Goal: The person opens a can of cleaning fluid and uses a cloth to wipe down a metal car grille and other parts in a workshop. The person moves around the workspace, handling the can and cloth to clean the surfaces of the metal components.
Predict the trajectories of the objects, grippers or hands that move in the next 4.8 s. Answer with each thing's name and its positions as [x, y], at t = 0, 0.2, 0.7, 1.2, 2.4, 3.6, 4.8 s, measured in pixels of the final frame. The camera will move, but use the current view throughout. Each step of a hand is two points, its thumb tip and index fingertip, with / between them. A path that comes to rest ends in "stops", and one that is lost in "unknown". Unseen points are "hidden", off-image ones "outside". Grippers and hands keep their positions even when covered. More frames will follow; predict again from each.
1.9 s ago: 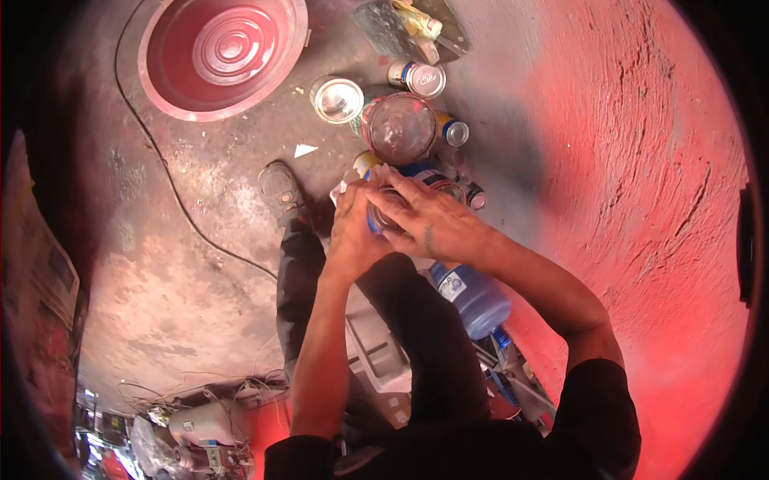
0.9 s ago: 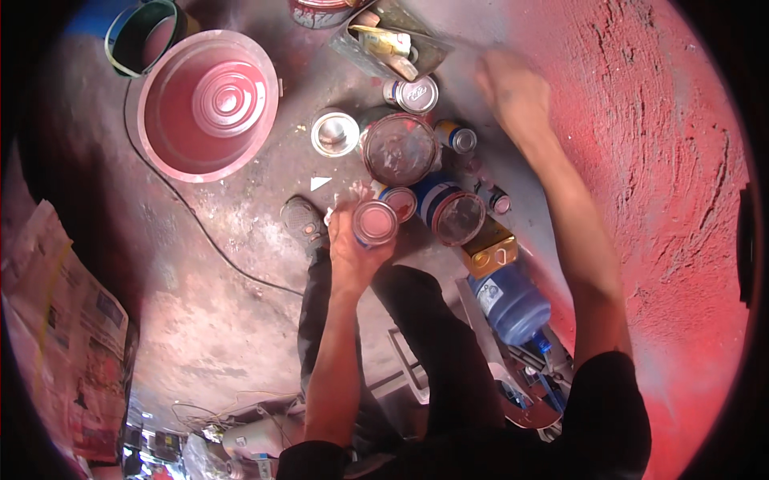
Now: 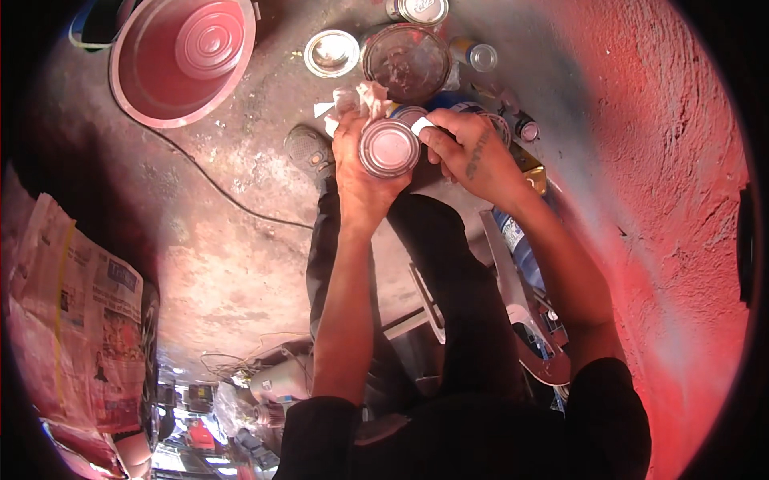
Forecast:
small metal can with blue and yellow label: [388, 151] [396, 159] [410, 174] [405, 189] [406, 164] [392, 157] [373, 142]
round metal can lid: [389, 148] [398, 156] [413, 171] [408, 186] [415, 163] [419, 153] [375, 139]
small flat metal prying tool: [423, 125] [426, 130] [437, 145] [437, 161] [463, 163] [490, 147] hidden
crumpled whitish rag: [358, 104] [362, 109] [373, 129] [382, 139] [377, 108] [362, 111] [324, 101]
left hand: [411, 163]/[375, 109] [410, 173]/[386, 119] [417, 188]/[405, 135] [418, 198]/[407, 145] [423, 171]/[399, 122] [413, 172]/[391, 121] [396, 150]/[353, 109]
right hand: [427, 132]/[426, 138] [432, 134]/[432, 134] [442, 150]/[445, 146] [436, 169]/[445, 170] [442, 167]/[440, 150] [449, 148]/[448, 139] outside

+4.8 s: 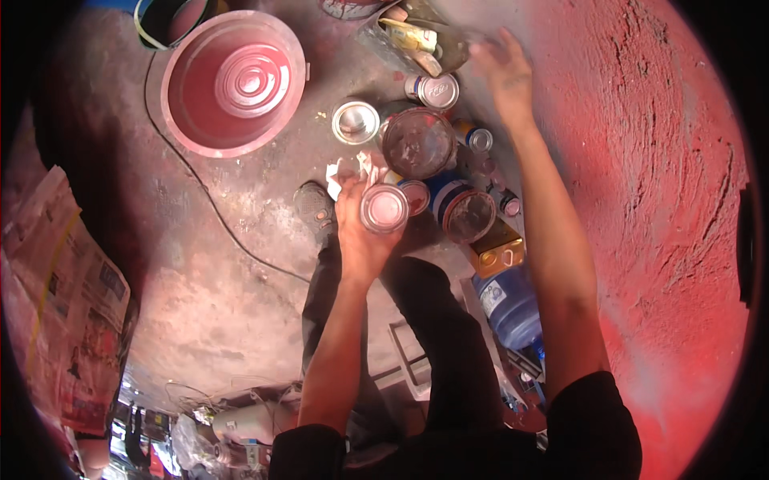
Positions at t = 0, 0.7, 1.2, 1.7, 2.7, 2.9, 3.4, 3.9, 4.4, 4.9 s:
small metal can with blue and yellow label: [382, 210] [435, 233] [492, 291] outside outside outside outside outside [169, 479] [162, 471]
round metal can lid: [384, 208] [446, 230] [508, 294] outside outside outside outside outside [146, 450] [127, 421]
crumpled whitish rag: [354, 172] [407, 214] [437, 157] outside hidden hidden hidden hidden hidden hidden
left hand: [400, 218]/[370, 179] [415, 249]/[407, 211] [434, 211]/[408, 171] [357, 459]/[304, 458] outside outside outside outside [166, 478]/outside [161, 471]/[163, 472]
right hand: [479, 47]/[493, 32] [436, 259]/[458, 203] [492, 318]/[528, 269] outside outside outside outside outside [142, 450]/[143, 449] [126, 421]/[127, 420]

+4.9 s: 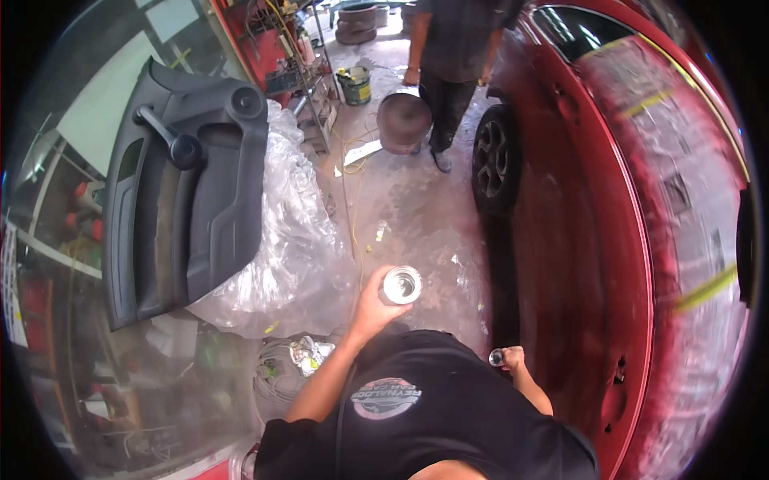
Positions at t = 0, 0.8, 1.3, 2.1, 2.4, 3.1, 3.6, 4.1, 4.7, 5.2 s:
small metal can with blue and yellow label: [400, 287] [366, 122] [345, 72] [376, 30] [391, 21] [390, 12] [392, 9] [401, 7] stops
round metal can lid: [497, 358] [438, 178] hidden hidden hidden hidden [437, 60] [421, 73] [422, 76] [435, 66]
left hand: [409, 308]/[390, 269] [373, 130]/[358, 116] [349, 77]/[343, 68] [377, 32]/[378, 29] [387, 24]/[390, 20] [390, 13]/[391, 11] [394, 10]/[393, 8] [399, 8]/[403, 6] stops
right hand: [501, 346]/[497, 349] [432, 171]/[435, 174] [433, 169]/[442, 171] [419, 95]/[422, 102] [416, 96]/[419, 102] [423, 84]/[425, 87] [438, 57]/[441, 61] [425, 71]/[427, 75] [425, 74]/[427, 77] [438, 64]/[439, 67]

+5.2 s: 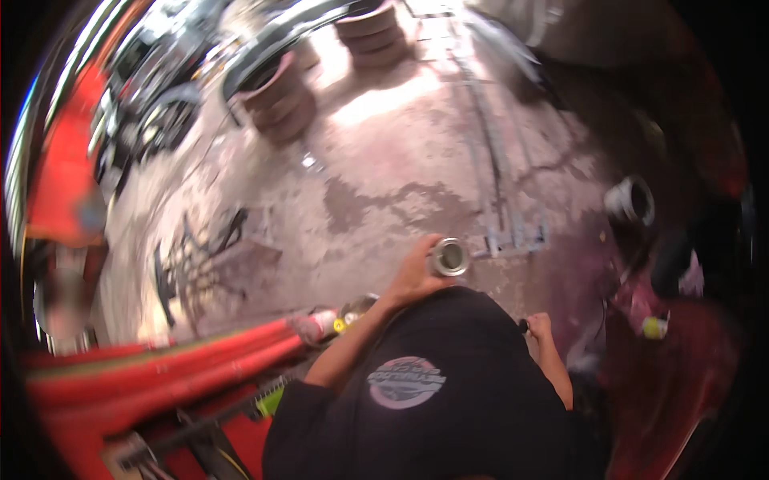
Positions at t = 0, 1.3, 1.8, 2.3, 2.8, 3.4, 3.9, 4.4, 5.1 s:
small metal can with blue and yellow label: [448, 258] [435, 279] [429, 283] [422, 280] [404, 271] [345, 204] [365, 178] [423, 187] [460, 218]
round metal can lid: [524, 325] hidden hidden [524, 311] [519, 312] [487, 264] [479, 290] [499, 300] [521, 276]
left hand: [457, 281]/[448, 240] [442, 295]/[425, 265] [441, 301]/[421, 265] [438, 297]/[419, 262] [420, 285]/[398, 254] [353, 216]/[336, 189] [365, 192]/[363, 162] [421, 204]/[424, 170] [456, 237]/[470, 203]
right hand: [528, 319]/[530, 325] [535, 295]/[537, 303] [530, 298]/[531, 303] [526, 300]/[530, 302] [521, 301]/[524, 303] [488, 252]/[494, 256] [484, 277]/[488, 283] [505, 291]/[507, 298] [530, 281]/[524, 281]

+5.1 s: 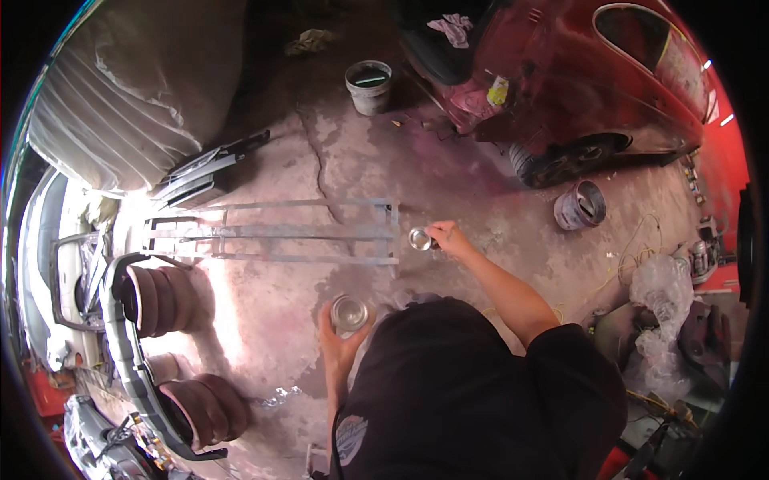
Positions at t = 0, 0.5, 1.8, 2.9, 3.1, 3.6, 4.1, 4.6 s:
small metal can with blue and yellow label: [351, 316] [396, 263] [454, 154] [370, 72] [367, 75] [360, 87] [377, 151] [386, 150]
round metal can lid: [419, 239] [416, 220] [455, 152] [364, 71] [360, 74] [353, 86] [370, 153] [377, 152]
pink cloth: [452, 29] [452, 29] [452, 29] [451, 28] [460, 33] outside [378, 76] [420, 67]
left hand: [369, 324]/[337, 300] [408, 282]/[385, 246] [465, 166]/[450, 145] [381, 79]/[361, 66] [374, 82]/[356, 68] [369, 93]/[346, 80] [391, 157]/[358, 146] [399, 156]/[367, 144]
right hand: [426, 231]/[425, 236] [430, 228]/[427, 220] [470, 126]/[464, 119] [455, 41]/[459, 38] [473, 38]/[477, 37] outside [391, 69]/[389, 71] [425, 51]/[418, 55]

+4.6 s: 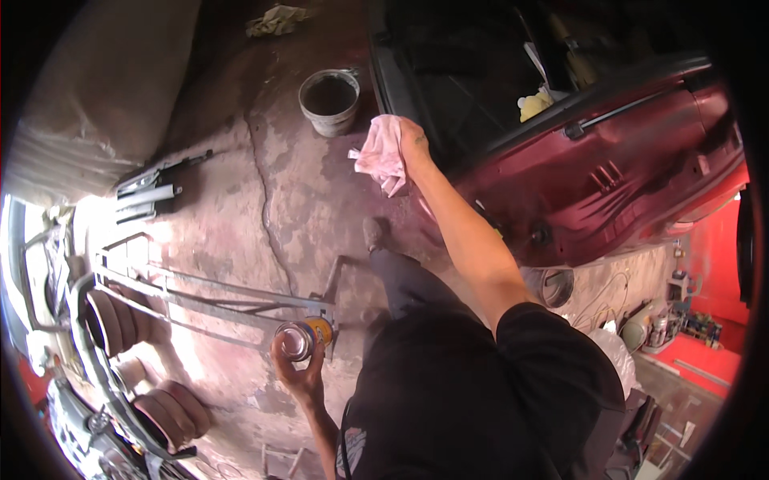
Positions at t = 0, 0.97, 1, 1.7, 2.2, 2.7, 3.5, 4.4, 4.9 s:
small metal can with blue and yellow label: [304, 337] [289, 101] [285, 97] [324, 33] [363, 17] [356, 15] [269, 63] [256, 237] [286, 373]
round metal can lid: [293, 342] [281, 100] [278, 96] [316, 29] [355, 12] [348, 10] [259, 62] [255, 233] [283, 370]
pink cloth: [381, 152] [454, 102] [456, 105] [461, 101] [461, 101] [461, 101] [425, 98] [379, 169] [350, 213]
left hand: [319, 344]/[282, 332] [290, 121]/[284, 83] [286, 118]/[280, 80] [321, 48]/[321, 19] [359, 31]/[364, 2] [352, 31]/[358, 2] [270, 80]/[260, 47] [284, 238]/[239, 228] [306, 363]/[268, 372]
right hand: [398, 117]/[386, 119] [483, 92]/[486, 86] [485, 96]/[489, 92] [423, 72]/[440, 62] [444, 65]/[455, 61] [507, 91]/[523, 94] [441, 105]/[438, 103] [381, 162]/[370, 164] [348, 199]/[337, 202]

